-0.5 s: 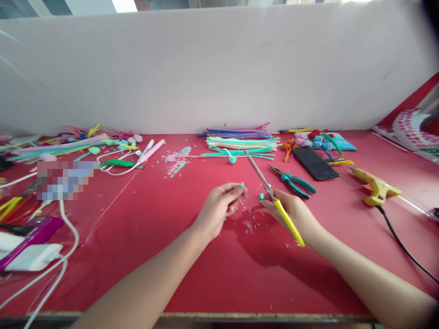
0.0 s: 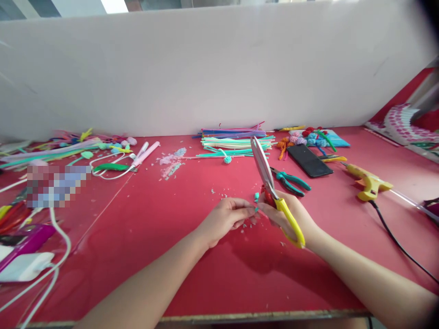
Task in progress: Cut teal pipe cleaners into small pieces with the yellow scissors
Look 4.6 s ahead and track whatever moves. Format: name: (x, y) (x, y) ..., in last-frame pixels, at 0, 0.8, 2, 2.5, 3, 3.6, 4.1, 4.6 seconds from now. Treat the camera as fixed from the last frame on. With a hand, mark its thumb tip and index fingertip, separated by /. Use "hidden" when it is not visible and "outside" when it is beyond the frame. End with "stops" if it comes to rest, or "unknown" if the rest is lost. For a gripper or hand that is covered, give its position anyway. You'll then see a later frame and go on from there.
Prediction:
yellow-handled scissors: (274, 194) (280, 190) (274, 192) (273, 193) (261, 198) (257, 199) stops
small teal pipe cleaner piece: (256, 210) (255, 208) (256, 207) (254, 208) (239, 189) (221, 178) stops
left hand: (255, 208)/(258, 219) (254, 211)/(257, 215) (254, 211)/(253, 215) (254, 211)/(254, 215) (240, 194)/(238, 196) (223, 185)/(224, 184) stops

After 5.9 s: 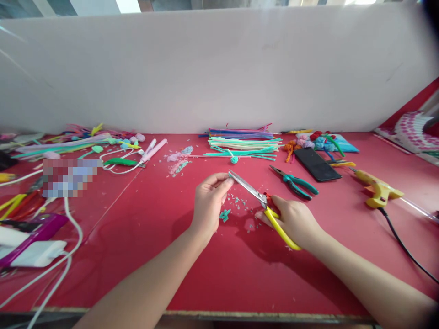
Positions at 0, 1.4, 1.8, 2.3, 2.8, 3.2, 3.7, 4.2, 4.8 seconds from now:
yellow-handled scissors: (265, 202) (289, 175) (286, 173) (273, 184) (273, 167) (291, 168) (290, 168) (287, 169) (283, 174)
small teal pipe cleaner piece: (230, 175) (265, 201) hidden hidden hidden hidden hidden hidden hidden
left hand: (232, 181)/(232, 180) (262, 204)/(265, 208) (260, 186)/(259, 191) (217, 206)/(219, 200) (278, 254)/(264, 197) (261, 203)/(248, 172) (260, 221)/(258, 179) (235, 181)/(230, 160) (210, 195)/(209, 196)
right hand: (263, 214)/(276, 214) (294, 186)/(294, 187) (290, 185)/(290, 187) (276, 191)/(280, 195) (274, 176)/(278, 180) (287, 173)/(291, 179) (287, 175)/(292, 181) (287, 177)/(292, 182) (284, 182)/(286, 183)

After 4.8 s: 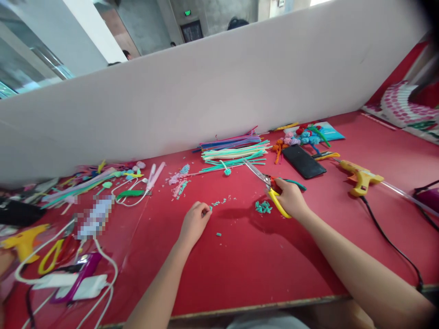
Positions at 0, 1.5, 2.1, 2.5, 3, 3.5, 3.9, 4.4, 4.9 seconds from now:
yellow-handled scissors: (269, 185) (266, 186) (265, 187) (263, 189) (264, 187) (243, 195) (244, 194) (241, 201) (248, 198)
small teal pipe cleaner piece: hidden hidden hidden hidden hidden (235, 208) (237, 207) (240, 210) (221, 197)
small cluster of teal pipe cleaner bits: hidden (223, 223) (230, 213) (227, 214) stops
left hand: (211, 214)/(210, 215) (203, 194)/(208, 186) (225, 220)/(228, 216) (233, 210)/(234, 211) (227, 208)/(228, 207) (235, 209)/(232, 202) (236, 210)/(232, 204) (239, 212)/(240, 213) (222, 202)/(222, 200)
right hand: (270, 192)/(273, 192) (270, 194)/(272, 193) (271, 195)/(271, 193) (269, 196)/(269, 193) (266, 193)/(269, 194) (243, 205)/(245, 207) (242, 206)/(243, 207) (243, 210)/(246, 210) (249, 209)/(254, 203)

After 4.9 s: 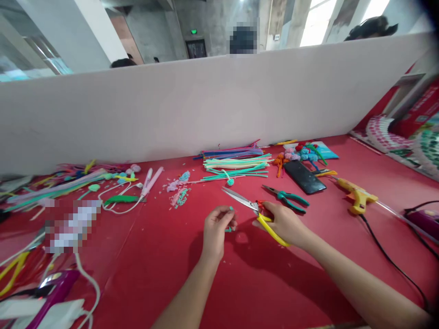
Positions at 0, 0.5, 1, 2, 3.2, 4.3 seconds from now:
yellow-handled scissors: (257, 210) (257, 223) (257, 224) (256, 225) (260, 219) (261, 224)
small teal pipe cleaner piece: (231, 208) (223, 208) (222, 207) (222, 207) (238, 211) (255, 230)
left hand: (233, 213)/(232, 212) (225, 211)/(224, 208) (224, 212)/(225, 208) (224, 212)/(225, 209) (237, 215)/(240, 217) (254, 234)/(255, 234)
right hand: (259, 222)/(263, 216) (260, 234)/(267, 226) (258, 234)/(268, 228) (259, 234)/(268, 228) (260, 225)/(267, 226) (260, 230)/(265, 233)

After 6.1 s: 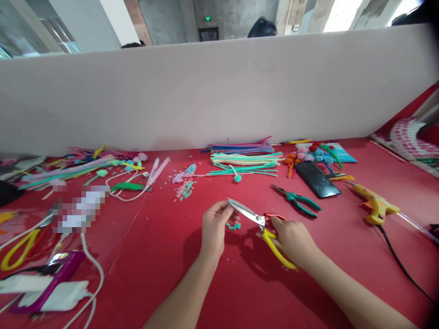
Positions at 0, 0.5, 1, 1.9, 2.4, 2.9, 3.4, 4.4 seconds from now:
small teal pipe cleaner piece: (230, 203) (231, 203) (249, 212) (260, 231) (230, 202) (228, 202) (229, 202) (240, 205)
left hand: (233, 209)/(235, 207) (233, 208)/(234, 208) (250, 216)/(252, 220) (259, 234)/(263, 235) (232, 207)/(234, 208) (231, 207)/(233, 207) (231, 208)/(233, 207) (239, 209)/(242, 211)

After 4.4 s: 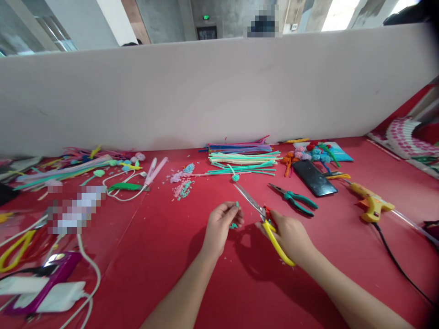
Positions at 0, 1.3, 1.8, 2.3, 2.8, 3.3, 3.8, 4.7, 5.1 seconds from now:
small teal pipe cleaner piece: (237, 205) (227, 200) (226, 201) (226, 201) (241, 211) (257, 226) (257, 230) (227, 202) (227, 202)
left hand: (237, 209)/(239, 210) (228, 206)/(229, 204) (228, 206)/(230, 204) (228, 206)/(230, 204) (242, 215)/(240, 216) (255, 229)/(257, 231) (258, 234)/(258, 234) (231, 209)/(230, 210) (230, 208)/(231, 209)
right hand: (263, 224)/(270, 225) (260, 230)/(270, 227) (260, 232)/(270, 229) (260, 231)/(271, 230) (259, 227)/(266, 231) (265, 224)/(265, 227) (263, 227)/(264, 230) (259, 233)/(269, 231) (260, 232)/(269, 231)

